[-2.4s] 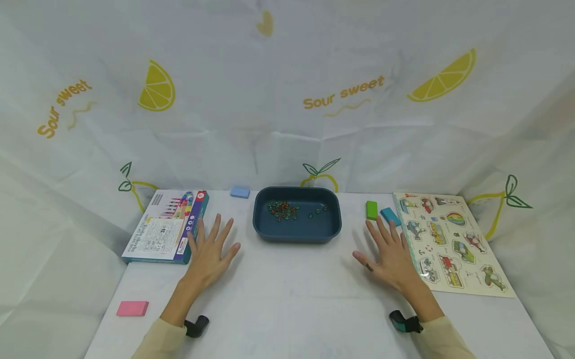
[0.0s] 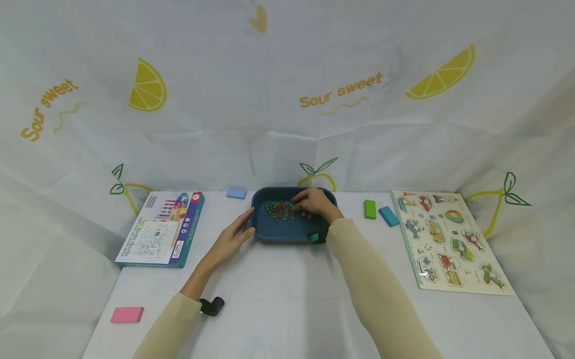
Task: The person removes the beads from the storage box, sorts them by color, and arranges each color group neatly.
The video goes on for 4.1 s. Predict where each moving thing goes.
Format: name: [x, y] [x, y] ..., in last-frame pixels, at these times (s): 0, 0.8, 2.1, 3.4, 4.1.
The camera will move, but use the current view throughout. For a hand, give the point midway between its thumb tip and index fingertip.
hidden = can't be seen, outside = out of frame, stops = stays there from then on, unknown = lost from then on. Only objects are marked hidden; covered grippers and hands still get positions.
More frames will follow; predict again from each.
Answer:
right hand: [299, 206] [298, 207] [274, 264] [311, 207] [315, 217]

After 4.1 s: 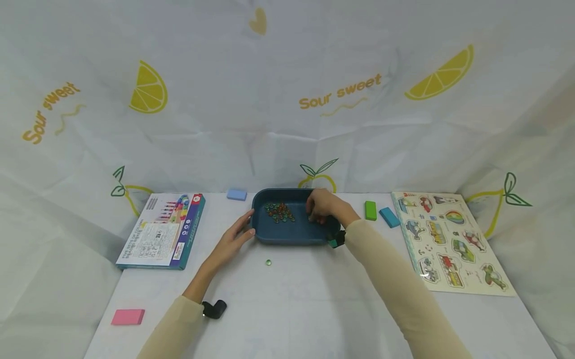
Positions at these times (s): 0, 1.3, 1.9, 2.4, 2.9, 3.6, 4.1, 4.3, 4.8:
green glass bead: [310, 217] [283, 222] [278, 263] stops
right hand: [316, 218] [289, 224] [282, 267] [282, 266] [281, 255] [293, 203] [295, 210] stops

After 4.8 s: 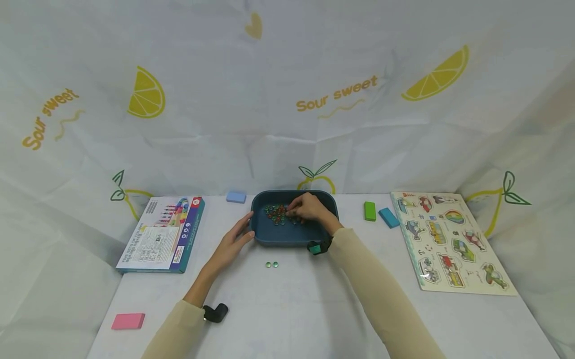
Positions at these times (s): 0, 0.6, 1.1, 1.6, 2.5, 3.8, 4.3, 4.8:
amber glass bead: [287, 212] [287, 207] [286, 250] [267, 278] stops
right hand: [294, 213] [294, 207] [292, 255] [273, 282] [282, 238] [297, 217] [297, 220] [291, 213]

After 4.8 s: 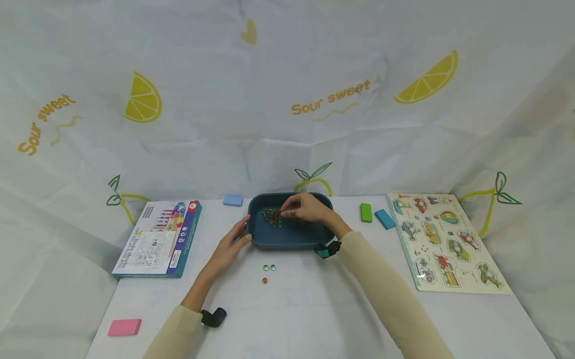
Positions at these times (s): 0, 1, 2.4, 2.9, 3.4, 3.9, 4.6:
amber glass bead: [281, 213] [273, 281] stops
pale amber glass bead: hidden [292, 224] hidden hidden [293, 224] [290, 219] [281, 273]
right hand: [288, 215] [279, 284] [293, 213] [298, 220] [300, 226] [299, 220] [289, 276]

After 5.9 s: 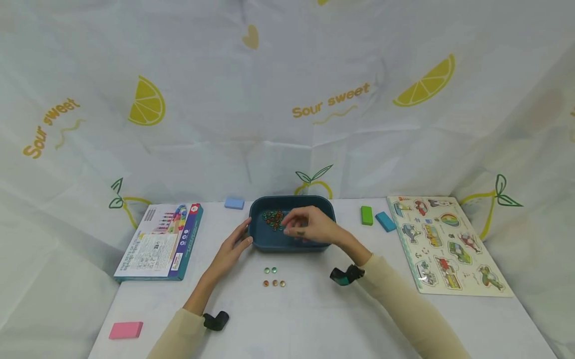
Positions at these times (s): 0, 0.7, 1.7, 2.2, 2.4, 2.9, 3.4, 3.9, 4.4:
red-amber glass bead: hidden [279, 216] [280, 226] [290, 284] stops
right hand: [289, 232] [288, 215] [286, 230] [295, 287] [295, 288] [296, 256] [289, 214] stops

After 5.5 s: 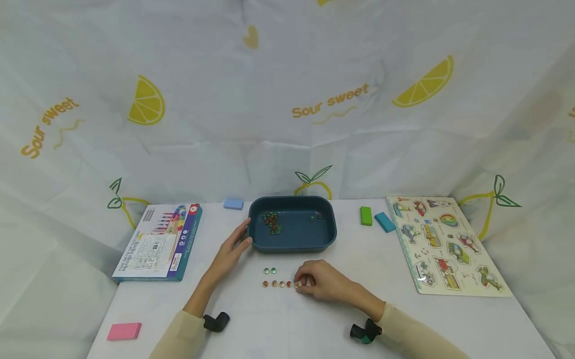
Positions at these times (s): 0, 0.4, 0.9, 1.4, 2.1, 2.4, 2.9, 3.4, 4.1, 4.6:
red-amber glass bead: hidden hidden hidden hidden [278, 218] [279, 220] [303, 272] [303, 284] stops
right hand: [303, 289] [301, 263] [284, 211] [285, 216] [285, 221] [285, 223] [308, 274] [309, 289] [308, 241] [281, 213]

